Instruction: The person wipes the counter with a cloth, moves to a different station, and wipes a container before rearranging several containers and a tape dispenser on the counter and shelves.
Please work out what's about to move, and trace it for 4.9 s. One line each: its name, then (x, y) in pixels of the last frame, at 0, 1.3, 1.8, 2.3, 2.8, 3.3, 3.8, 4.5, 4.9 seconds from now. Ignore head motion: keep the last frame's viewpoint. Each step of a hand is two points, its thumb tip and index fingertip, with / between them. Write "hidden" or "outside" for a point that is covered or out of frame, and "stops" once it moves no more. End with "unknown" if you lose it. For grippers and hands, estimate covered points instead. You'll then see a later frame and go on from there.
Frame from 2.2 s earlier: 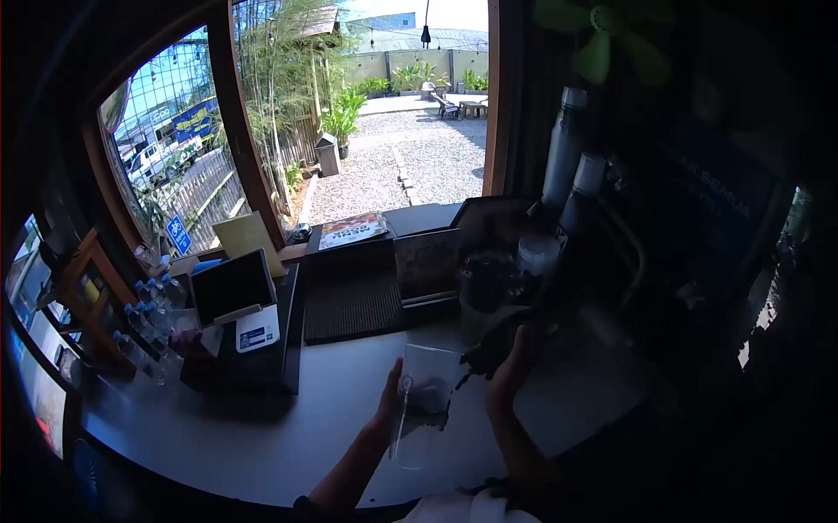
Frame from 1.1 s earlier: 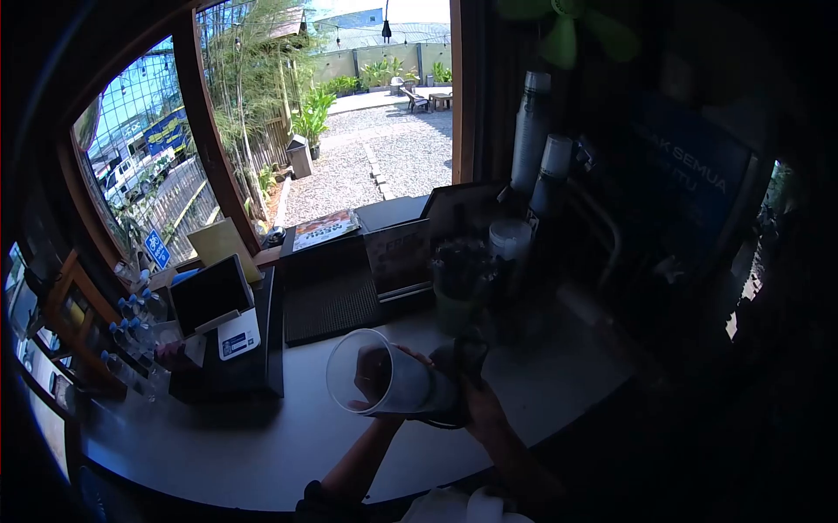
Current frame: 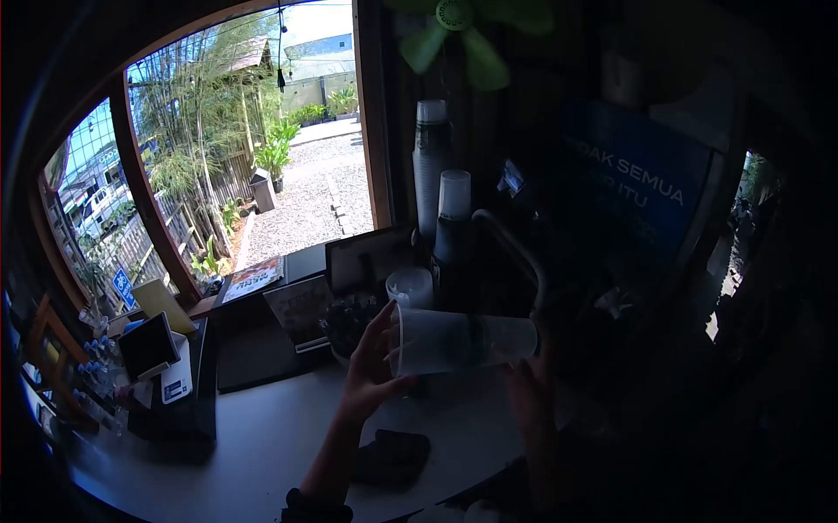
clear plastic cup with dark print: hidden (410, 359) (415, 381) (402, 362) (438, 361) (432, 397) (439, 370) (457, 407) (443, 368)
dark wiping cloth: (392, 459) (392, 459) (395, 458) (436, 434) (464, 382) (447, 347) (455, 338) (491, 353) (474, 380)
left hand: (421, 380)/(386, 304) (448, 304)/(438, 275) (416, 407)/(405, 372) (405, 401)/(389, 359) (430, 409)/(419, 366) (402, 409)/(443, 405) (434, 403)/(418, 368) (443, 441)/(440, 389) (423, 389)/(409, 355)
right hand: (504, 367)/(532, 318) (471, 233)/(487, 207) (406, 447)/(411, 428) (468, 408)/(474, 392) (425, 412)/(435, 372) (447, 340)/(446, 328) (435, 378)/(431, 352) (487, 332)/(482, 332) (422, 404)/(458, 352)

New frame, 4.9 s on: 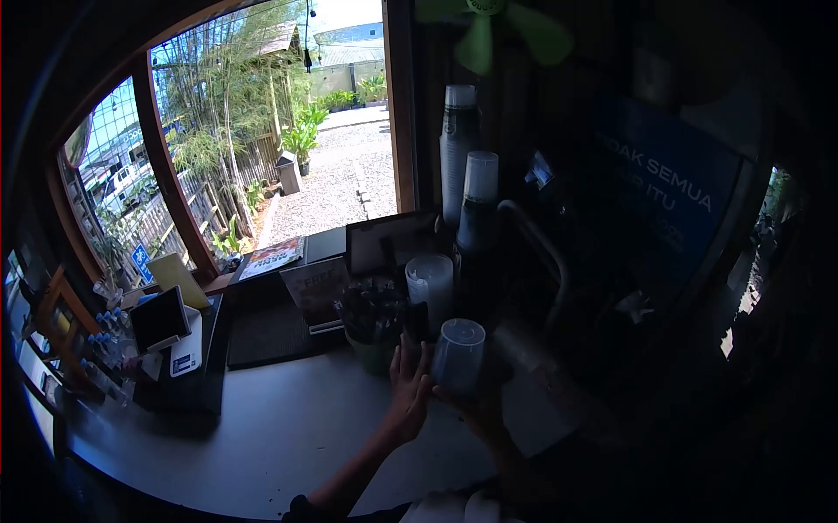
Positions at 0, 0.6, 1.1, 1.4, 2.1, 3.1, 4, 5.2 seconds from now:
clear plastic cup with dark print: (457, 360) (400, 397) (395, 372) (412, 367) (460, 442) (447, 357) (534, 184) (531, 237)
dark wiping cloth: (487, 375) (457, 395) (482, 372) (479, 359) (496, 389) (499, 383) hidden hidden
left hand: (434, 380)/(423, 344) (413, 428)/(411, 368) (398, 390)/(380, 351) (407, 380)/(390, 343) (471, 476)/(490, 438) (473, 386)/(454, 362) (497, 221)/(483, 180) (470, 247)/(452, 207)
right hand: (432, 395)/(473, 344) (420, 406)/(426, 359) (477, 371)/(477, 353) (441, 387)/(448, 359) (483, 388)/(473, 386) (522, 362)/(488, 355) (518, 227)/(540, 207) (519, 232)/(524, 229)

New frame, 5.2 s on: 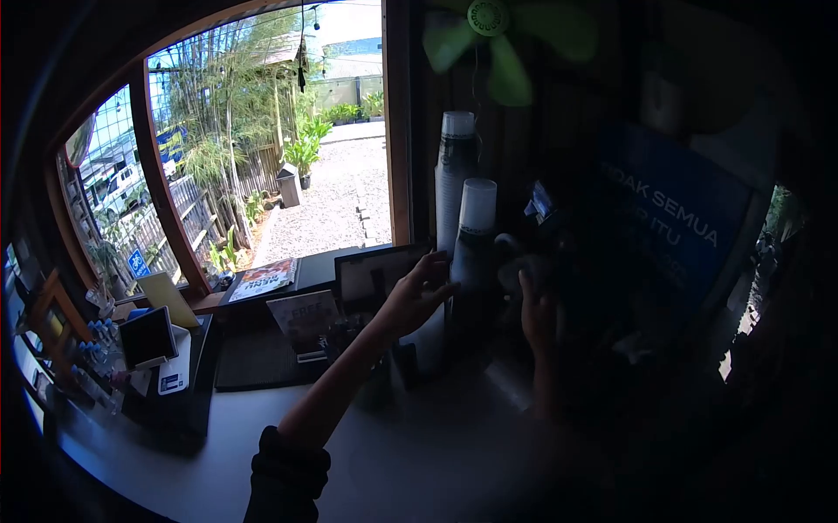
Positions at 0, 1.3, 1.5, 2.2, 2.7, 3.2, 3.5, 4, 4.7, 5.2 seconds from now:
dark wiping cloth: hidden (403, 472) (466, 452) (484, 470) (480, 477) (346, 466) (324, 501) (306, 482) (249, 411) (240, 415)
left hand: (460, 295)/(443, 248) (319, 478)/(324, 471) (305, 472)/(313, 470) (283, 445)/(293, 447) (283, 439)/(289, 441) (264, 450)/(271, 451) (250, 465)/(257, 466) (245, 459)/(253, 460) (201, 448)/(209, 453) (197, 446)/(209, 453)
right hand: (514, 277)/(520, 271) (383, 481)/(390, 457) (441, 455)/(459, 435) (452, 473)/(477, 454) (452, 495)/(460, 471) (328, 489)/(318, 466) (330, 521)/(305, 509) (306, 507)/(281, 488) (232, 420)/(228, 398) (227, 424)/(227, 405)

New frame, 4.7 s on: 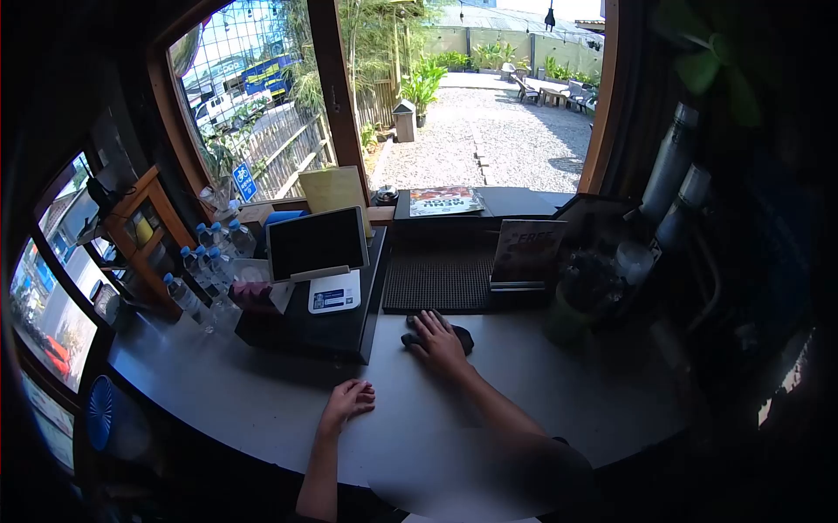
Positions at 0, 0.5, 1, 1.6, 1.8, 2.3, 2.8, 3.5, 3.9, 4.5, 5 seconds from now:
dark wiping cloth: (437, 339) (422, 342) (450, 465) (579, 430) (618, 425) (642, 427) (590, 454) (634, 349) (623, 362) (609, 366) (487, 347)
left hand: (363, 380)/(370, 387) (360, 378)/(369, 386) (392, 352)/(404, 376) (548, 394)/(539, 395) (573, 400)/(562, 396) (577, 408)/(562, 401) (570, 398)/(553, 397) (553, 409)/(542, 406) (552, 415)/(541, 409) (552, 402)/(544, 406) (425, 398)/(416, 400)
right hand: (412, 348)/(411, 322) (403, 352)/(404, 331) (444, 477)/(427, 474) (559, 442)/(564, 417) (600, 437)/(607, 415) (631, 439)/(632, 422) (581, 464)/(574, 453) (620, 339)/(633, 326) (607, 373)/(615, 354) (594, 372)/(605, 359) (473, 361)/(468, 338)

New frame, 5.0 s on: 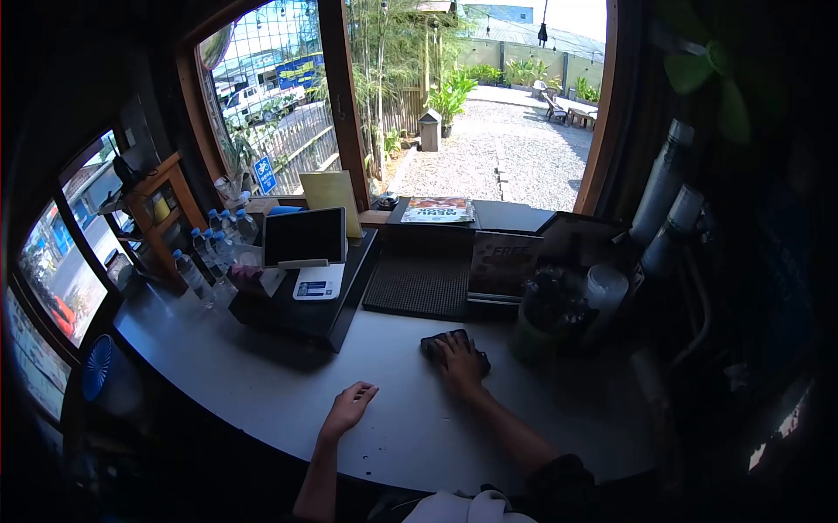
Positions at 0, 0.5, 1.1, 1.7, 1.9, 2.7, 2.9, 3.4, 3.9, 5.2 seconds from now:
dark wiping cloth: (453, 353) (376, 337) (405, 367) (294, 367) (270, 353) (221, 345) (226, 321) (192, 336) (158, 320) (144, 297)
left hand: (378, 389)/(373, 391) (316, 366)/(314, 371) (314, 374)/(313, 378) (261, 357)/(260, 362) (241, 348)/(242, 356) (201, 343)/(203, 349) (201, 342)/(203, 348) (170, 335)/(172, 340) (153, 334)/(156, 339) (138, 305)/(142, 309)
right hand: (437, 365)/(435, 342) (360, 347)/(360, 326) (393, 390)/(385, 364) (277, 378)/(283, 355) (258, 363)/(261, 341) (216, 355)/(208, 341) (219, 336)/(219, 316) (185, 340)/(186, 324) (157, 331)/(150, 322) (145, 288)/(149, 287)

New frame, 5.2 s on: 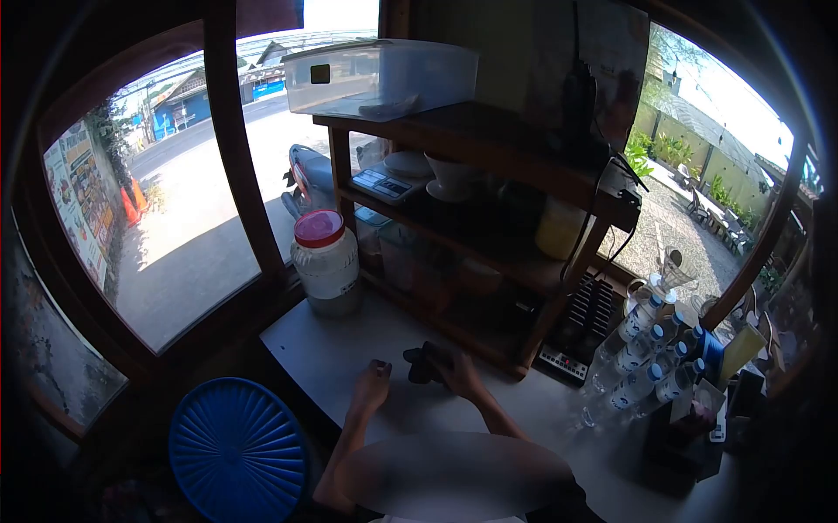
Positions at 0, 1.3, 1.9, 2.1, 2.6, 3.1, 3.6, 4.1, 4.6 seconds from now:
dark wiping cloth: (427, 363) (495, 343) (465, 308) (487, 313) (460, 314) (460, 313) (475, 311) (452, 316) hidden
left hand: (393, 367)/(387, 367) (398, 379)/(387, 371) (402, 377)/(387, 369) (403, 377)/(388, 369) (401, 383)/(388, 371) stops
right hand: (438, 350)/(440, 344) (481, 333)/(488, 330) (455, 301)/(455, 308) (491, 297)/(484, 295) (437, 327)/(445, 311) (457, 310)/(466, 300) (469, 307)/(469, 299) (439, 320)/(449, 310) (468, 309)/(482, 294)

